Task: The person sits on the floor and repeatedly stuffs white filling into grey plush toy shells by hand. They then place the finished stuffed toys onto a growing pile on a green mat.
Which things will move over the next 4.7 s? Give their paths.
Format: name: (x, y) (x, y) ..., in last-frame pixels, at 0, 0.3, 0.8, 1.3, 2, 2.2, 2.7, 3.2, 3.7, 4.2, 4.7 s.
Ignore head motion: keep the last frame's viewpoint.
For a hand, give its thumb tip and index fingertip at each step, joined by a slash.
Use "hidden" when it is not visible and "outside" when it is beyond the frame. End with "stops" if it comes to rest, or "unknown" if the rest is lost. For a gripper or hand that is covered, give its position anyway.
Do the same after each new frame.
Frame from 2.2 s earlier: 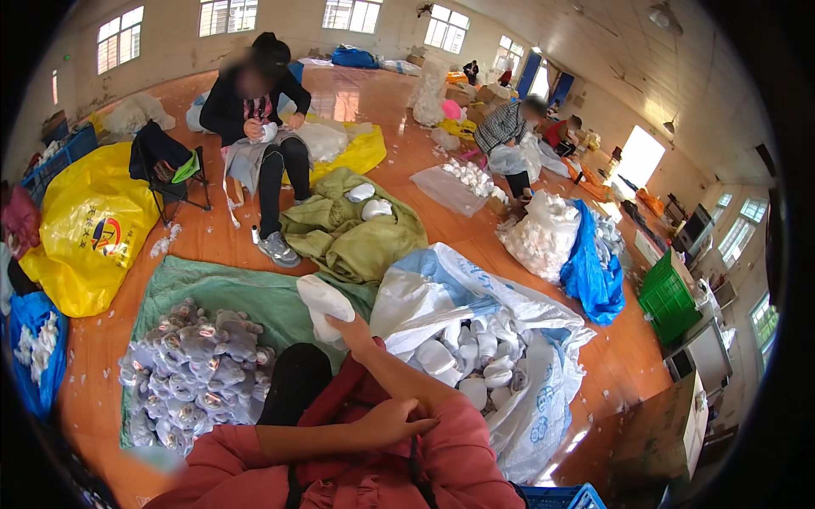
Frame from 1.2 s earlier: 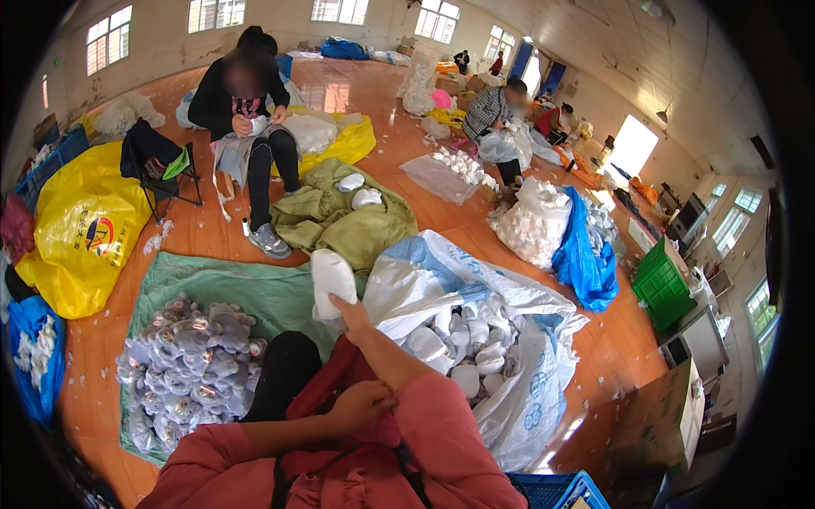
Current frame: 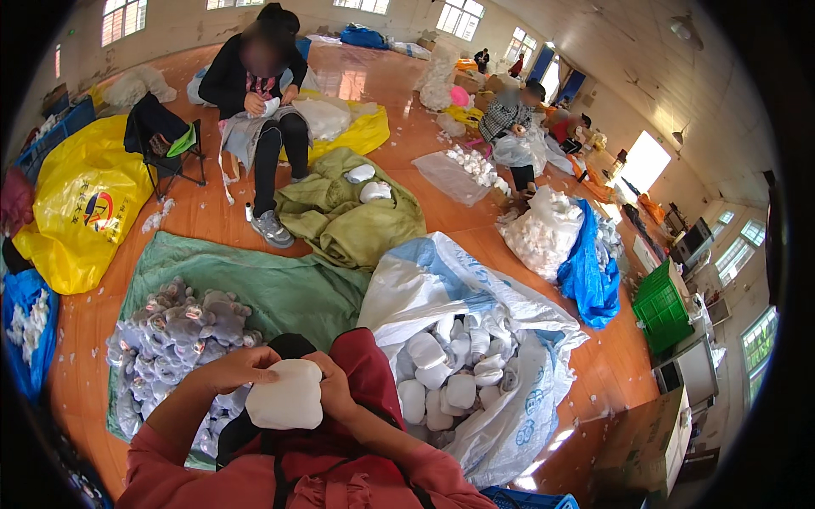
grey plush toy shell with white lining: (285, 394) (303, 393) (301, 378) (287, 380) (298, 367) (300, 364) (303, 378) (295, 369) (292, 369) (300, 358) (293, 355)
left hand: (279, 378)/(281, 366) (292, 395)/(287, 371) (309, 407)/(304, 354) (296, 394)/(292, 361) (300, 388)/(303, 339) (307, 399)/(307, 355) (310, 399)/(305, 376) (289, 373)/(276, 350) (280, 361)/(279, 350) (297, 363)/(285, 350) (273, 351)/(268, 336)
right hand: (294, 382)/(296, 366) (302, 373)/(300, 368) (294, 354)/(290, 354) (295, 383)/(287, 357) (292, 356)/(303, 345) (299, 353)/(308, 340) (305, 372)/(297, 353) (301, 385)/(295, 352) (290, 376)/(298, 345) (298, 355)/(307, 338) (300, 372)/(305, 354)

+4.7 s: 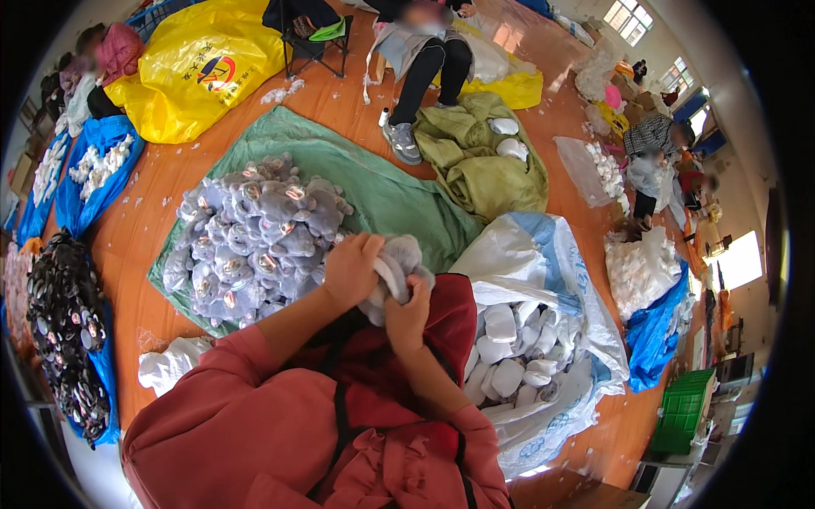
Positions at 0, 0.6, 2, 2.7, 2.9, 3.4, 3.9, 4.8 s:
grey plush toy shell with white lining: (393, 275) (391, 278) (375, 302) (382, 296) (385, 280) (388, 290) (388, 289) (384, 275)
left hand: (376, 263)/(379, 246) (381, 306)/(385, 287) (341, 280)/(362, 265) (361, 279)/(373, 258) (367, 271)/(376, 248) (364, 282)/(370, 267) (373, 286)/(385, 262) (360, 270)/(372, 252)
right hand: (390, 295)/(405, 279) (404, 296)/(419, 287) (426, 282)/(420, 282) (429, 273)/(430, 268) (397, 290)/(405, 276) (416, 291)/(407, 285) (395, 302)/(399, 291) (389, 306)/(393, 300)

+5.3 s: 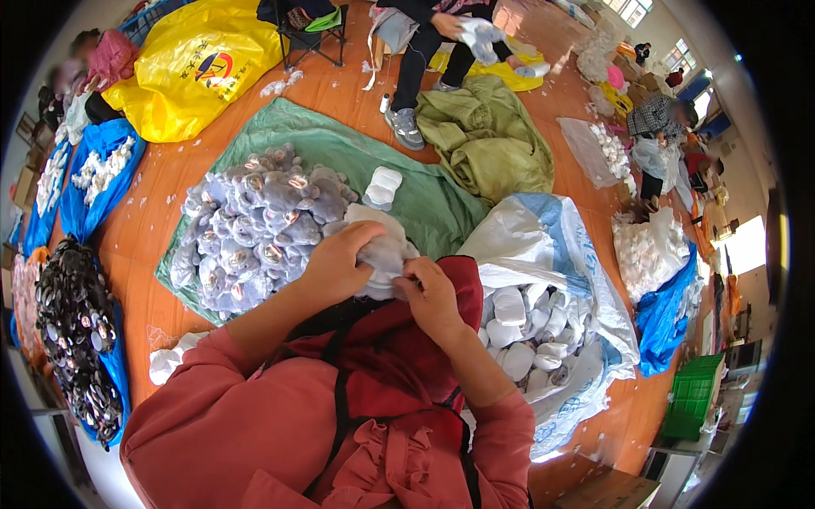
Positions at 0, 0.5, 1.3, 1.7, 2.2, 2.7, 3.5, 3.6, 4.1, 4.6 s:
grey plush toy shell with white lining: (382, 255) (390, 294) (390, 271) (392, 275) (243, 210) (238, 231) hidden hidden hidden hidden
white inside-out plush toy shell: (382, 188) (382, 188) (382, 188) (382, 188) (382, 188) (382, 188) (382, 188) (382, 188) (364, 196) (368, 195)
left hand: (365, 269)/(381, 228) (360, 288)/(379, 260) (361, 280)/(362, 261) (378, 304)/(373, 268) (247, 229)/(248, 223) (253, 257)/(234, 261) (348, 229)/(348, 223) (351, 221)/(349, 217) (361, 214)/(349, 209) (359, 199)/(354, 196)
right hand: (401, 280)/(409, 275) (418, 291)/(423, 290) (418, 314)/(436, 244) (402, 279)/(417, 234) (453, 273)/(455, 253) (457, 304)/(456, 295) (474, 316)/(472, 311) (472, 321)/(473, 314) (469, 328)/(473, 313) (462, 316)/(469, 304)

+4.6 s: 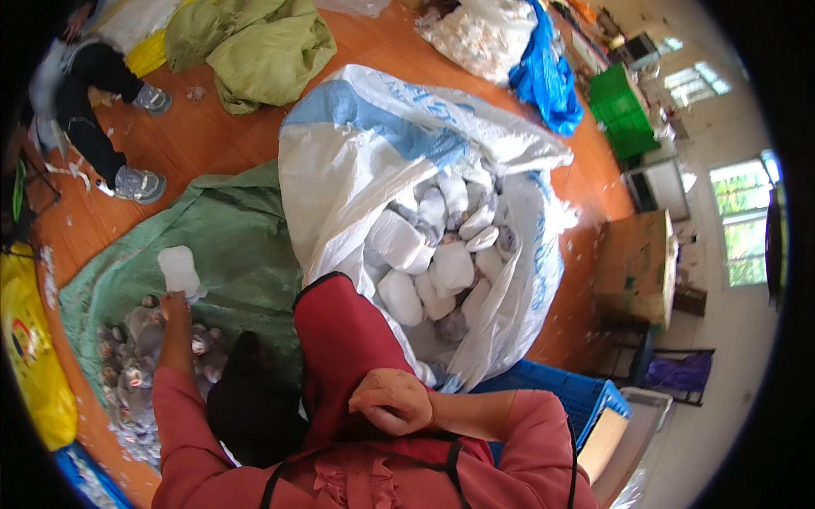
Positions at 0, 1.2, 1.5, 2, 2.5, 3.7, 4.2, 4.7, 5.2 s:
grey plush toy shell with white lining: (400, 298) (393, 301) (395, 296) (435, 294) (339, 442) (370, 425) (315, 479) (274, 456) (264, 430)
white inside-out plush toy shell: (181, 274) (384, 292) stops
left hand: (180, 287)/(175, 287) (331, 288)/(344, 274) (264, 283)/(271, 267) (279, 365)/(281, 354) (307, 423)/(324, 388) (366, 442)/(328, 420) (295, 464)/(275, 439) (269, 438)/(266, 429) (271, 436)/(255, 419)
right hand: (362, 407)/(354, 402) (396, 314)/(407, 321) (391, 303)/(398, 304) (432, 314)/(444, 305) (372, 424)/(362, 390) (335, 406)/(321, 364) (344, 456)/(290, 423) (278, 427)/(263, 404) (254, 385)/(251, 372)

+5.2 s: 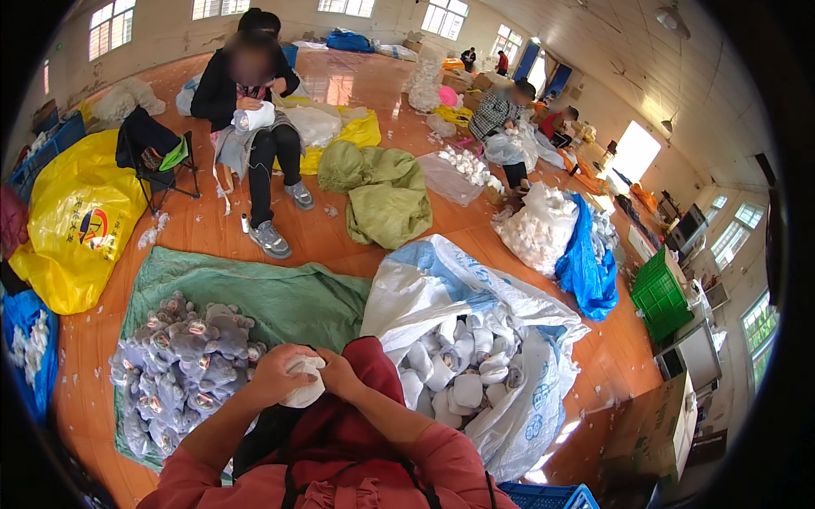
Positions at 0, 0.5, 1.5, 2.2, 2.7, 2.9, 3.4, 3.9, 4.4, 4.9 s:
grey plush toy shell with white lining: (303, 380) (311, 373) (309, 365) (308, 348) (303, 358) (299, 363) (300, 354) (292, 368) (288, 388) (291, 390)
left hand: (311, 377)/(312, 359) (309, 368)/(316, 356) (300, 360)/(307, 347) (293, 326)/(283, 314) (300, 353)/(290, 335) (295, 378)/(283, 350) (277, 343)/(270, 340) (281, 361)/(273, 336) (278, 377)/(276, 365) (288, 383)/(294, 378)
right hand: (307, 368)/(309, 362) (315, 359)/(316, 345) (300, 368)/(303, 341) (304, 351)/(311, 332) (306, 360)/(313, 337) (305, 365)/(309, 342) (305, 369)/(310, 347) (291, 389)/(296, 370) (329, 387)/(326, 378) (322, 388)/(319, 383)

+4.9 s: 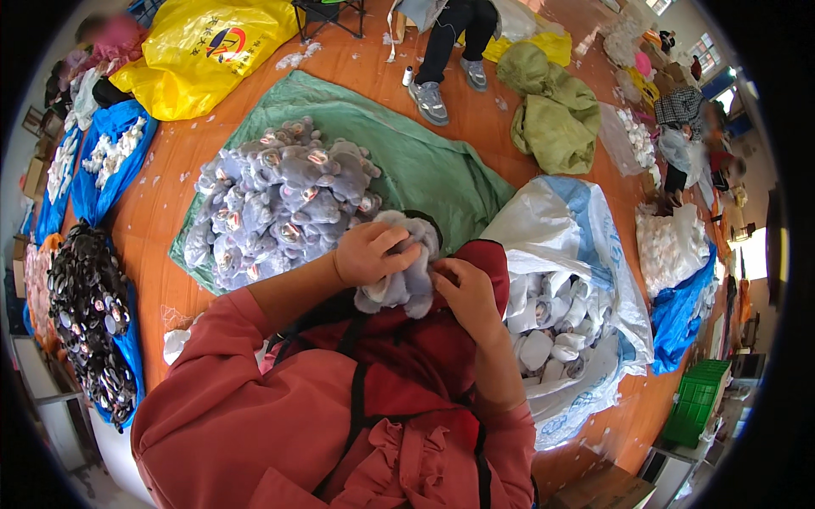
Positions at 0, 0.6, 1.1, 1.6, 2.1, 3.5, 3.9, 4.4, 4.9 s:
grey plush toy shell with white lining: (401, 265) (406, 267) (405, 268) (410, 272) (413, 267) (412, 239) stops
left hand: (403, 256)/(414, 254) (403, 261)/(411, 261) (405, 264)/(412, 268) (402, 265)/(413, 272) (381, 262)/(386, 259) (393, 238)/(406, 217) (395, 257)/(414, 242) (396, 265)/(410, 243) (396, 257)/(411, 237)
right hand: (435, 278)/(434, 271) (439, 288)/(438, 276) (433, 264)/(435, 255) (454, 259)/(448, 258) (471, 250)/(466, 249) (433, 260)/(433, 245) (441, 262)/(433, 251) (437, 266)/(429, 261) (423, 257)/(426, 247)

